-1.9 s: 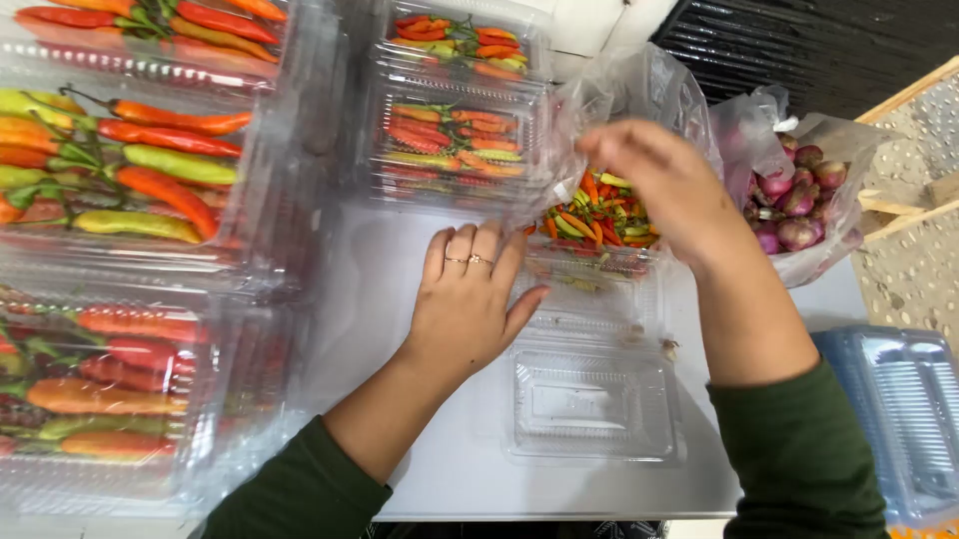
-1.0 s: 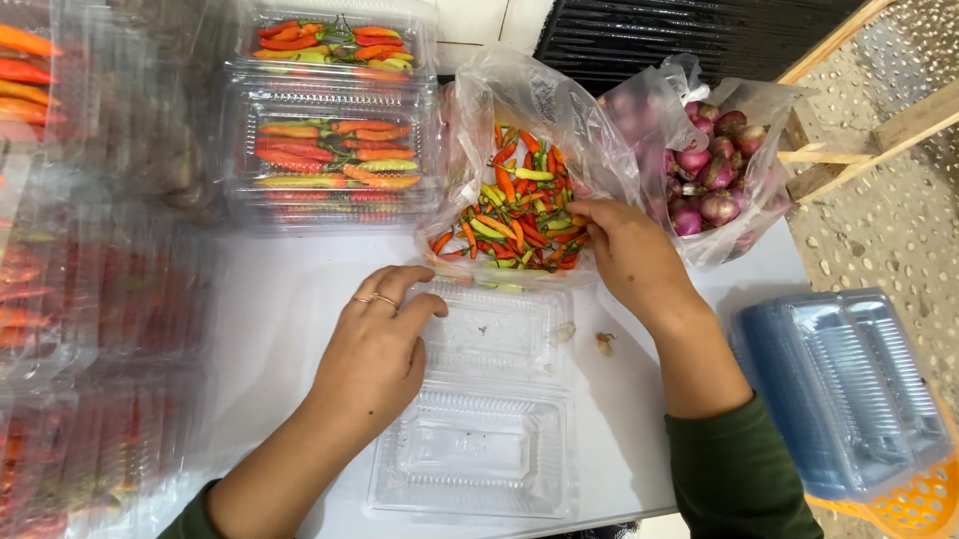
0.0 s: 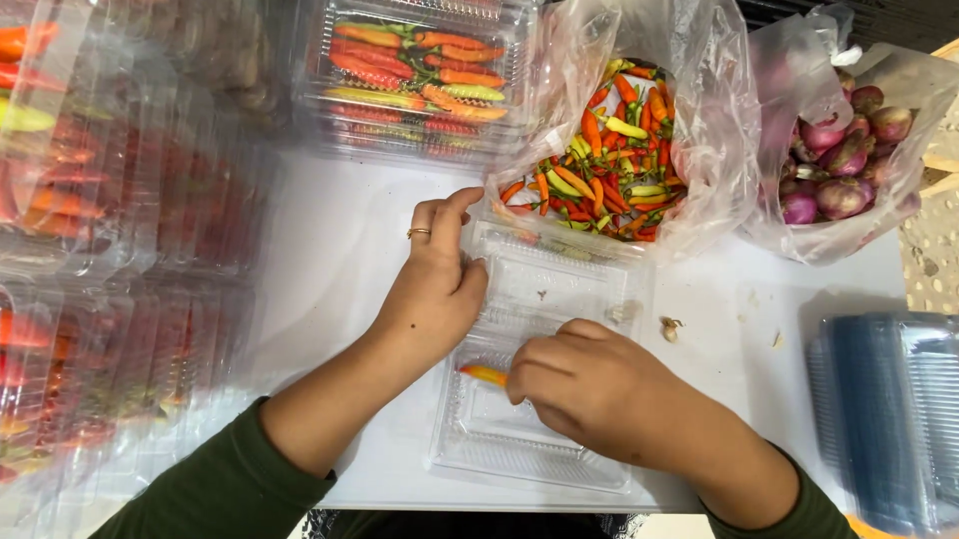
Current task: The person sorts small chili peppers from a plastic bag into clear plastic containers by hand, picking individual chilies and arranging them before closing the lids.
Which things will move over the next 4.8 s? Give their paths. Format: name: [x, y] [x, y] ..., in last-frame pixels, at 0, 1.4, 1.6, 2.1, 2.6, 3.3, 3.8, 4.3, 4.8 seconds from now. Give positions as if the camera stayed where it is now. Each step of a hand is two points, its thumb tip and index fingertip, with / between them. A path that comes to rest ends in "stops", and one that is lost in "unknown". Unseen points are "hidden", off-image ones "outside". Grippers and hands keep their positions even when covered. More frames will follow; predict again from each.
clear plastic clamshell container: [539, 356] [552, 373] stops
orange-yellow chili: [485, 374] [506, 379] stops
yellow-green chili: hidden hidden hidden hidden [624, 153] [511, 392] [500, 391] [494, 414] [494, 414]
left hand: [466, 270]/[482, 193] [473, 265]/[475, 213] [483, 269]/[487, 214] [493, 263]/[488, 200] [491, 267]/[490, 210] [497, 272]/[499, 226] [486, 276]/[494, 230] [495, 270]/[496, 222] [492, 270]/[493, 227]
right hand: [527, 385]/[519, 396] [588, 195]/[595, 179] [586, 200]/[589, 177] [598, 163]/[614, 104] [615, 166]/[627, 145] [529, 412]/[547, 400] [520, 416]/[541, 407] [605, 197]/[603, 174] [577, 123]/[604, 101]

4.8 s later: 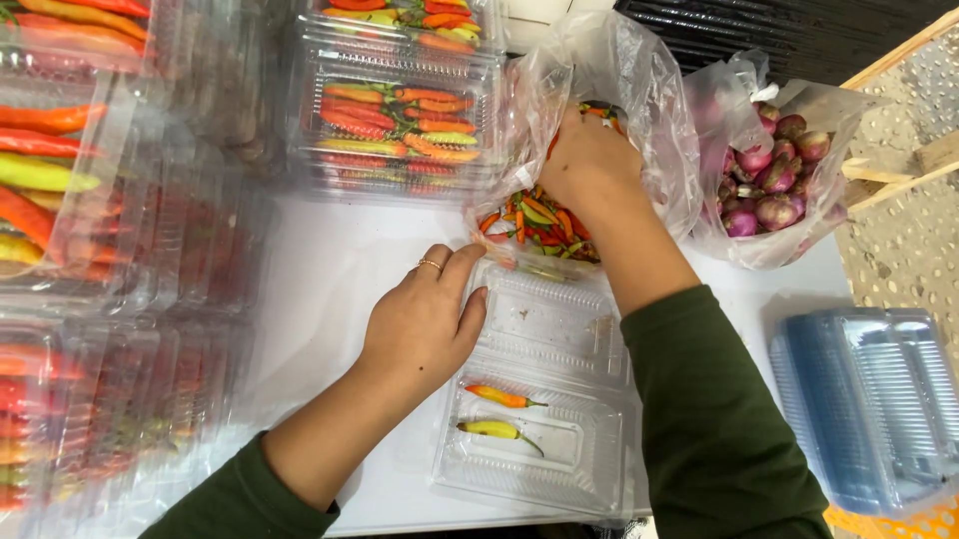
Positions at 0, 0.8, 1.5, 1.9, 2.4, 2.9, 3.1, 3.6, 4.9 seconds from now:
slim olive-yellow chili: hidden [594, 208] [507, 414] [492, 416] stops
deep red chili: hidden hidden hidden hidden hidden [605, 227] [522, 377] [487, 442] [489, 440]
left hand: [478, 292]/[476, 253] [481, 294]/[485, 254] [483, 296]/[479, 256] [482, 299]/[479, 257] [488, 296]/[487, 251] [490, 293]/[494, 254] [483, 285]/[489, 244] [485, 291]/[493, 243] [490, 294]/[489, 253]
right hand: [545, 158]/[567, 138] [609, 221]/[596, 189] [516, 430]/[530, 416] [499, 459]/[512, 421] [593, 224]/[595, 193] [633, 226]/[625, 211] [547, 392]/[554, 384] [500, 475]/[512, 459] [582, 159]/[587, 148]

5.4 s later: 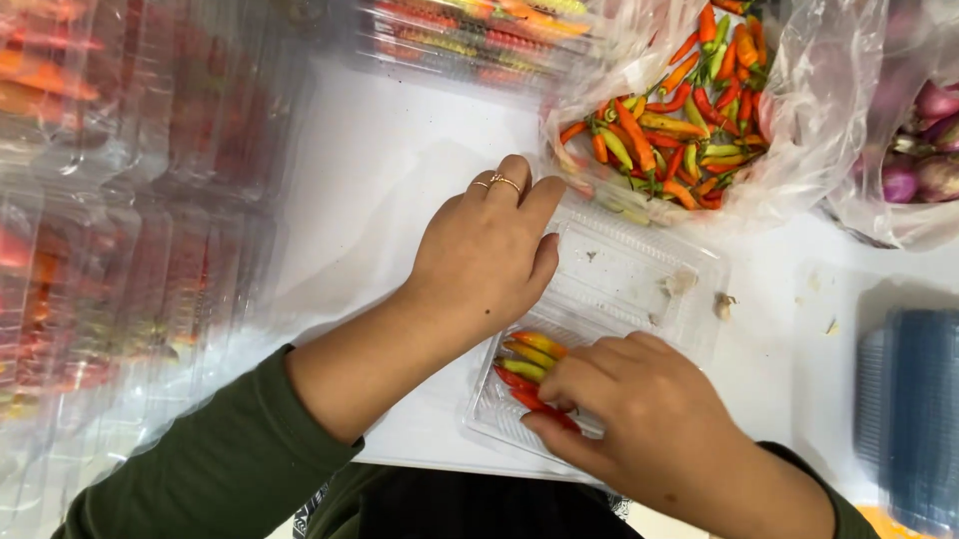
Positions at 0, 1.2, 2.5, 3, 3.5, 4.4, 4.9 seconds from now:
plump orange chili: [634, 135] [702, 169] [636, 381] stops
small orange chili: hidden hidden hidden [703, 188] [623, 410] [626, 402] [626, 402]
left hand: [550, 241]/[552, 190] [563, 251]/[603, 225] [613, 321]/[626, 305] [616, 270]/[620, 183] [611, 260]/[618, 199] [615, 286]/[624, 222] [610, 288]/[616, 200]
right hand: [527, 420]/[554, 405] [707, 215]/[710, 172] [716, 245]/[715, 234] [696, 196]/[696, 174] [618, 426]/[623, 413] [749, 195]/[749, 176] [676, 221]/[685, 205]

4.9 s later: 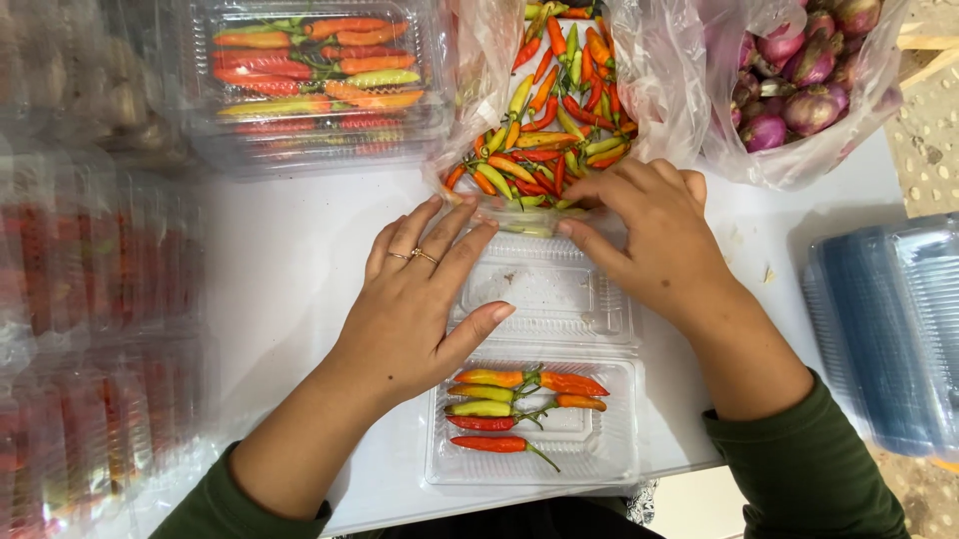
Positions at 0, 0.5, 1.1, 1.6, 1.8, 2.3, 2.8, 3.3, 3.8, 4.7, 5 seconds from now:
small orange chili: hidden hidden [534, 139] [581, 400] [581, 418] [567, 411] [561, 413] [576, 417] stops
yellow chili with orange tip: hidden hidden hidden hidden hidden hidden hidden [538, 133] [578, 135] [554, 322] [591, 439]
left hand: [504, 309]/[492, 227] [504, 305]/[490, 231] [491, 291]/[484, 238] [489, 288]/[488, 264] [494, 289]/[493, 267] [502, 293]/[502, 271] [503, 294]/[499, 273] [500, 296]/[488, 221] [479, 275]/[486, 241] [521, 323]/[525, 314] [554, 422]/[555, 423]
right hand: [564, 225]/[570, 207] [515, 177]/[515, 162] [525, 163]/[525, 131] [592, 425]/[566, 412] [583, 435]/[578, 424] [572, 423]/[563, 400] [564, 427]/[564, 427] [570, 153]/[545, 125] [602, 144]/[610, 95] [561, 307]/[537, 240] [583, 229]/[578, 168]

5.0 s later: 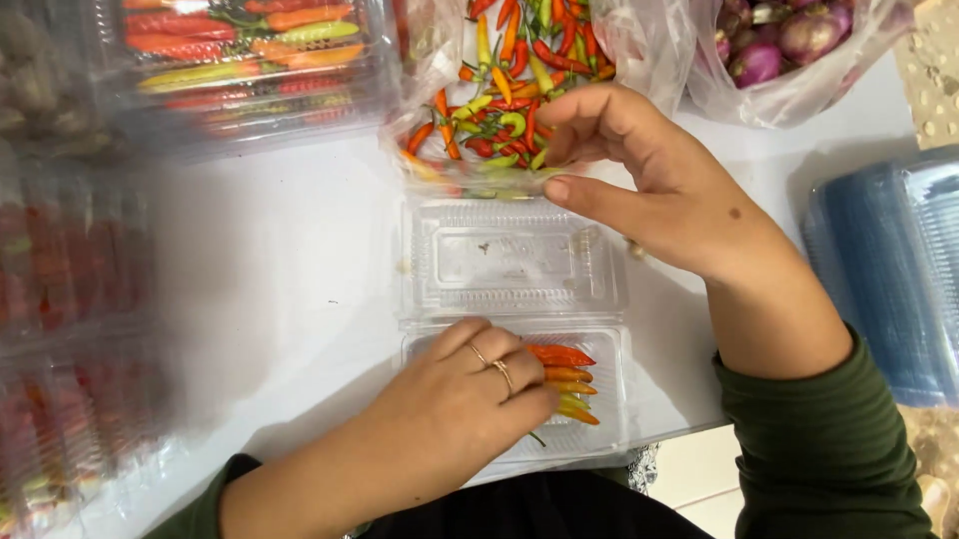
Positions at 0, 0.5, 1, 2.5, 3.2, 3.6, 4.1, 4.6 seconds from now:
yellow chili with orange tip: [575, 413] [576, 414] [552, 428] stops
left hand: [536, 399]/[537, 399] [539, 417]/[536, 423] [520, 398]/[548, 394] [440, 258]/[444, 247] [440, 258]/[444, 250] [442, 259]/[446, 251] [440, 258]/[444, 249] [408, 276]/[421, 226]
right hand: [552, 189]/[543, 120] [543, 192]/[532, 145] [572, 121]/[545, 104] [518, 132]/[512, 96] [518, 101]/[522, 84] [503, 117]/[504, 91] [520, 99]/[504, 87] [553, 85]/[552, 72]

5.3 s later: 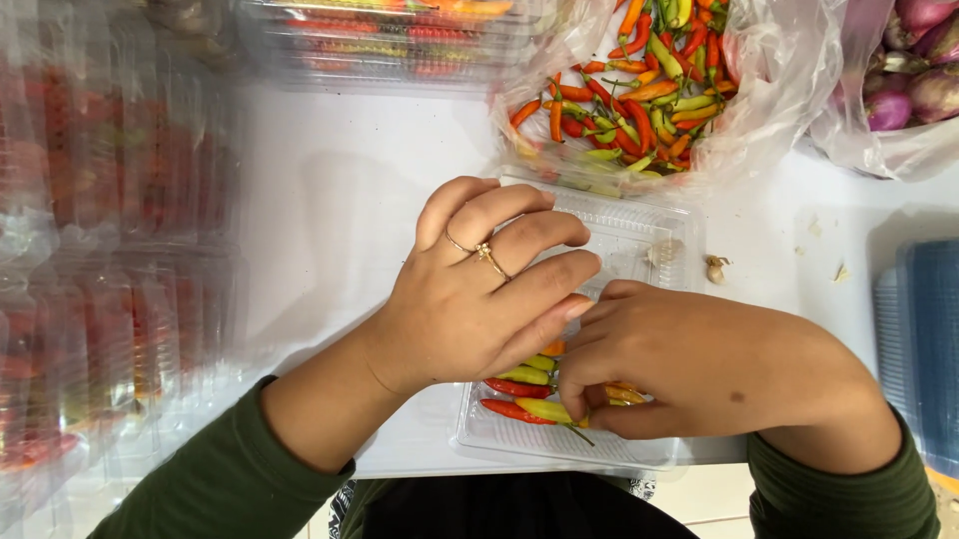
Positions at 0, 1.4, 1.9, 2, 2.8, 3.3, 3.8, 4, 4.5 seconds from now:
pale yellow chili: [545, 409] [512, 400] stops
small olive-green chili: hidden hidden hidden hidden hidden [647, 382] [632, 407] [593, 412] [593, 420]
left hand: [577, 297]/[585, 267] [584, 291]/[584, 277] [559, 238]/[561, 173] [558, 243]/[556, 174] [560, 249]/[547, 211] [564, 253]/[555, 215] stops
right hand: [587, 423]/[596, 427] [568, 434]/[525, 426] [653, 130]/[634, 109] [634, 125]/[622, 105] [624, 163]/[625, 145] [654, 396]/[643, 391] [612, 431]/[615, 417] [610, 408]/[619, 408] [593, 391]/[617, 395]

